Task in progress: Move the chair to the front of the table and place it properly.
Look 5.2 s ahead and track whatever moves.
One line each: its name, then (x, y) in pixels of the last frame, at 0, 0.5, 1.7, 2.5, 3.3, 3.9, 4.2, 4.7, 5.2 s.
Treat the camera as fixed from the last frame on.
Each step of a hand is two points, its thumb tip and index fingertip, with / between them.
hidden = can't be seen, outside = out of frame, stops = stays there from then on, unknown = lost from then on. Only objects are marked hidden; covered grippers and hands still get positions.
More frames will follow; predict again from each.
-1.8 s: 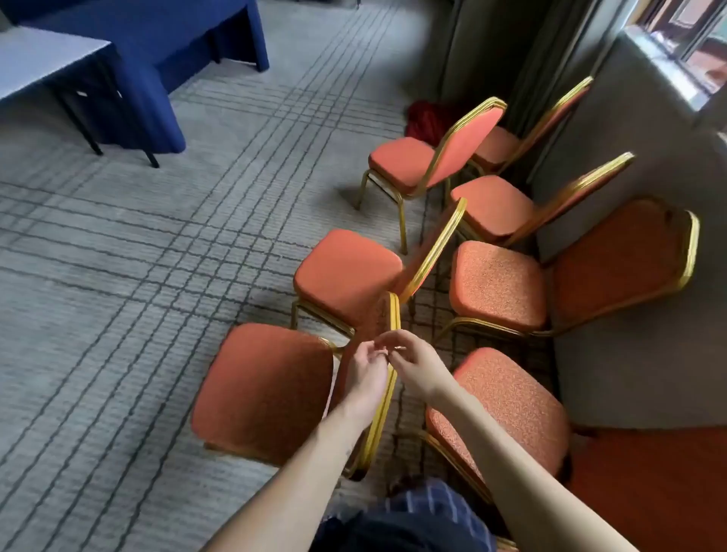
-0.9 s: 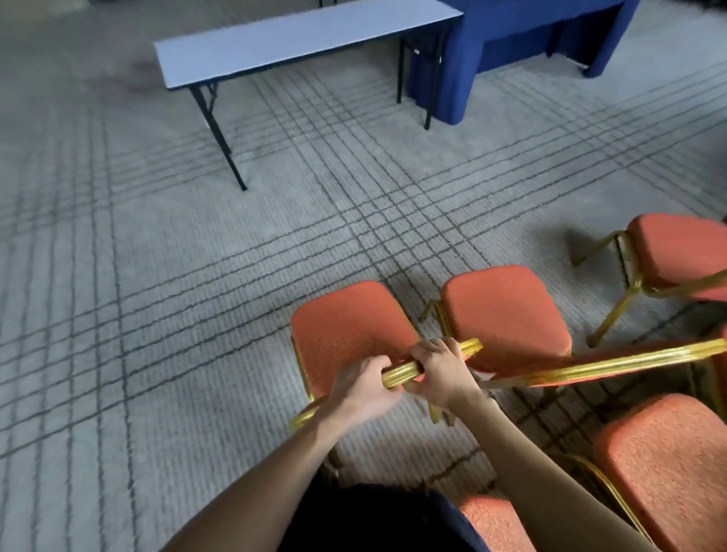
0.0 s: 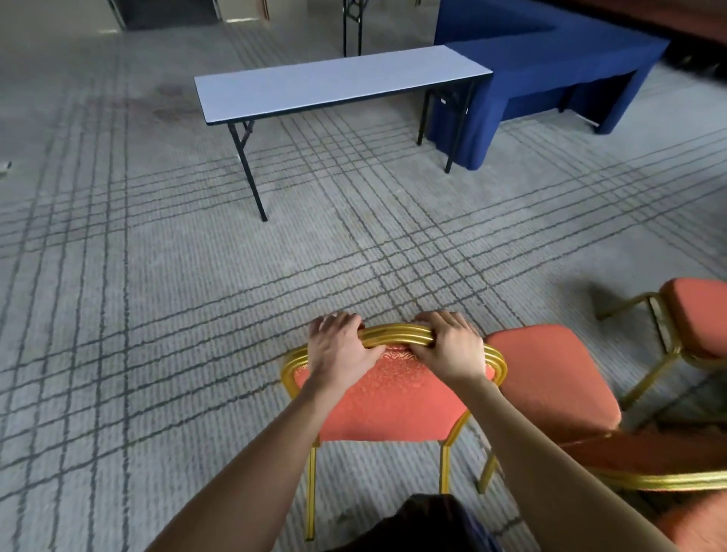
orange banquet chair with gold frame: (389, 404) (390, 325) (322, 153) (324, 75) (287, 45) (276, 55) (280, 66) (296, 99) (300, 101)
left hand: (383, 343)/(358, 332) (377, 271)/(357, 280) (308, 135)/(293, 140) (307, 69)/(300, 71) (276, 44)/(268, 46) (267, 59)/(258, 63) (278, 76)/(270, 75) (302, 124)/(298, 122) (299, 119)/(291, 116)
right hand: (410, 343)/(419, 323) (410, 273)/(426, 277) (335, 132)/(345, 131) (328, 62)/(334, 68) (295, 43)/(297, 42) (281, 61)/(284, 59) (288, 68)/(290, 70) (316, 124)/(312, 119) (322, 121)/(321, 122)

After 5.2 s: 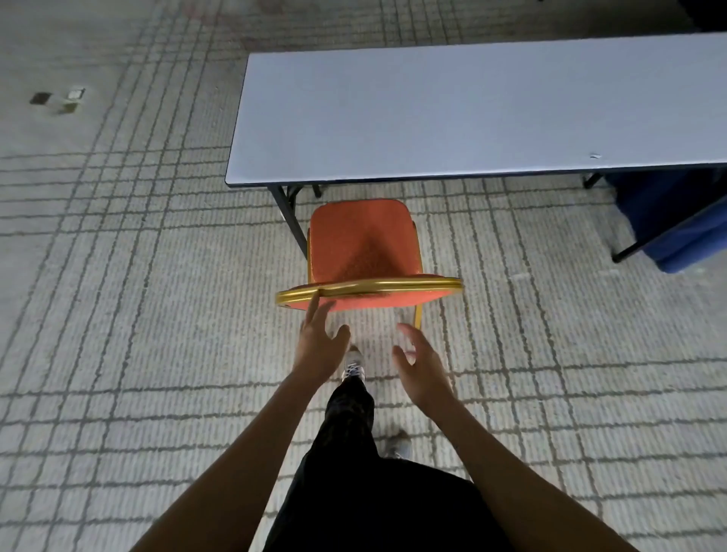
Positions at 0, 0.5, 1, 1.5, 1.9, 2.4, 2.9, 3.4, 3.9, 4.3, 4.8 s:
orange banquet chair with gold frame: (366, 267) (369, 258) (364, 220) (363, 198) (363, 206) (371, 212) stops
left hand: (346, 326)/(335, 300) (326, 260)/(344, 275) (339, 217)/(344, 217) (341, 160)/(345, 167) (337, 157)/(339, 166) (331, 154)/(342, 180) (312, 215)/(326, 212) (205, 546)/(212, 507) outside unknown
right hand: (395, 345)/(398, 325) (411, 249)/(393, 268) (391, 215)/(386, 219) (387, 160)/(382, 165) (387, 159)/(380, 169) (392, 157)/(388, 175) (370, 196)/(358, 209) (252, 392)/(242, 415) outside unknown

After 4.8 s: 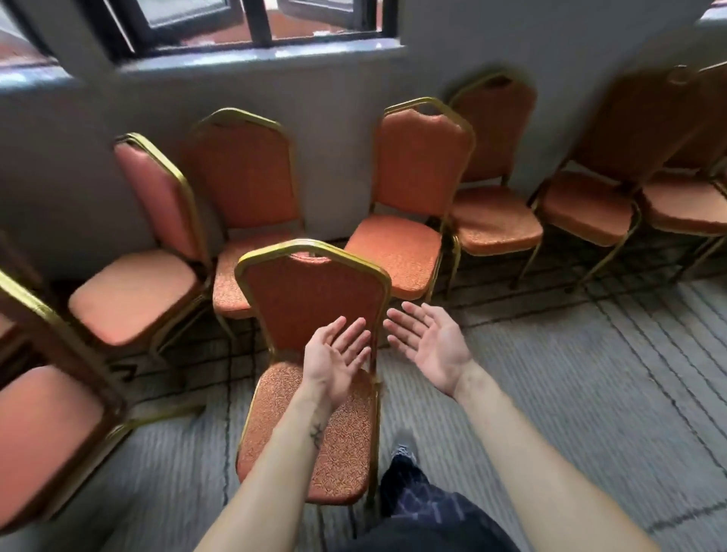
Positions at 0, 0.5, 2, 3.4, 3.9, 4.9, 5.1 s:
orange banquet chair with gold frame: (298, 370) (298, 370) (312, 359) (296, 430) (281, 479) outside outside
left hand: (333, 328)/(346, 321) (321, 271)/(328, 268) (284, 268)/(297, 265) (232, 409)/(224, 435) outside outside outside
right hand: (422, 308)/(402, 308) (373, 240)/(357, 246) (283, 244)/(273, 251) (229, 424)/(180, 442) outside outside outside

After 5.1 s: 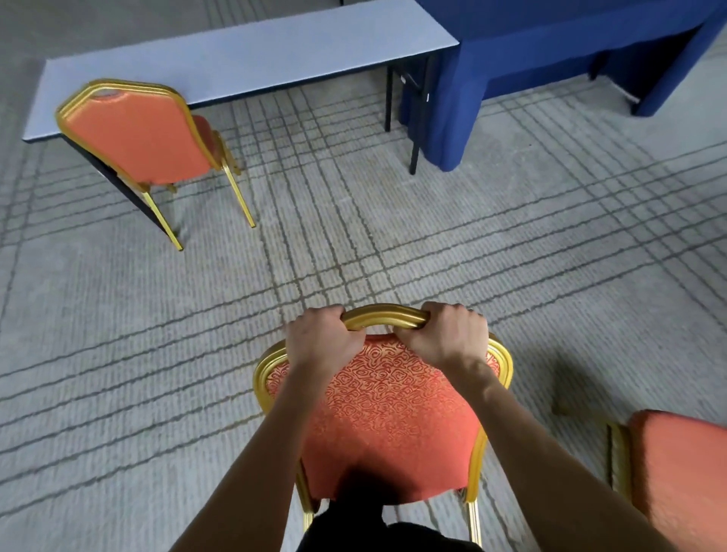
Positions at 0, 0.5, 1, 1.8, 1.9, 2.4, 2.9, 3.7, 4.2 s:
orange banquet chair with gold frame: (386, 427) (344, 286) (320, 149) (243, 53) (242, 48) (234, 19) (229, 17) (228, 35) (233, 54)
left hand: (362, 324)/(340, 334) (322, 226)/(308, 230) (289, 117)/(274, 121) (220, 22)/(210, 29) (220, 19)/(210, 26) outside outside (210, 12)/(203, 17) (221, 32)/(214, 33)
right hand: (392, 321)/(425, 322) (346, 218)/(377, 219) (310, 101)/(339, 103) (240, 18)/(261, 14) (241, 15)/(261, 10) outside outside (226, 8)/(242, 8) (235, 28)/(247, 31)

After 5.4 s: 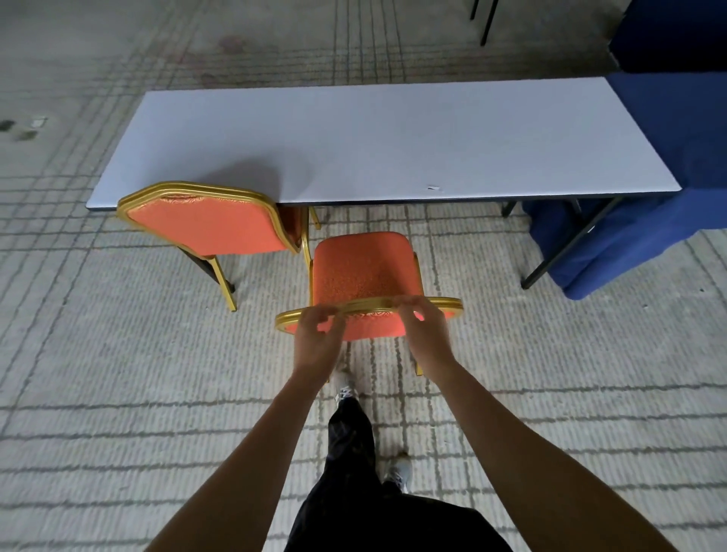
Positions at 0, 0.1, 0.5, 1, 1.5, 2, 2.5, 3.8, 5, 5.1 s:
orange banquet chair with gold frame: (368, 296) (366, 296) (366, 285) (360, 236) (360, 265) (359, 261) (352, 232) (354, 184) (360, 216) (360, 216)
left hand: (343, 314)/(342, 312) (341, 322)/(342, 327) (330, 281)/(349, 303) (343, 234)/(353, 240) (343, 278)/(349, 284) (342, 271)/(348, 276) (328, 240)/(334, 241) (336, 175)/(338, 179) (467, 290)/(491, 328) (492, 342)/(519, 389)
right hand: (401, 310)/(391, 304) (401, 315)/(390, 311) (404, 283)/(385, 305) (390, 226)/(384, 235) (392, 270)/(379, 279) (395, 269)/(389, 272) (382, 237)/(377, 244) (376, 174)/(374, 181) (533, 371)/(507, 351) (570, 459)/(541, 423)

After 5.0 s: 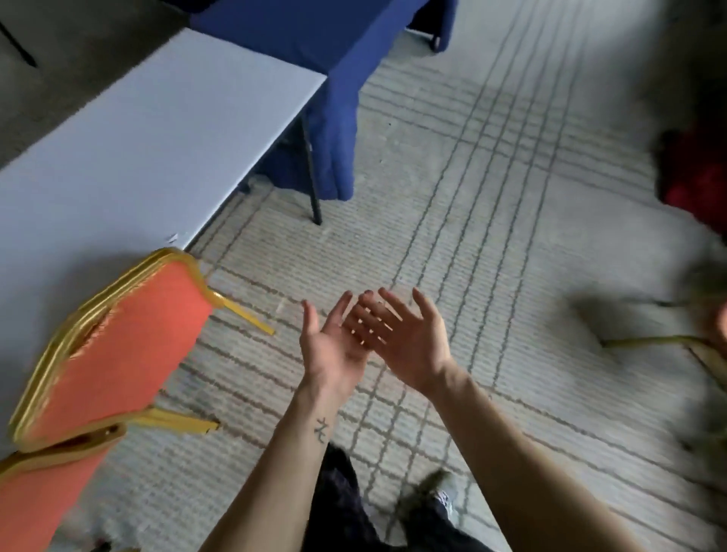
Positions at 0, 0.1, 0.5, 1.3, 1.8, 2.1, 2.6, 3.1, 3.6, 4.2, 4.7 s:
left hand: (309, 297)/(353, 297) (369, 308)/(414, 310) (636, 323)/(667, 345) outside unknown
right hand: (408, 292)/(379, 297) (483, 314)/(446, 312) outside outside unknown

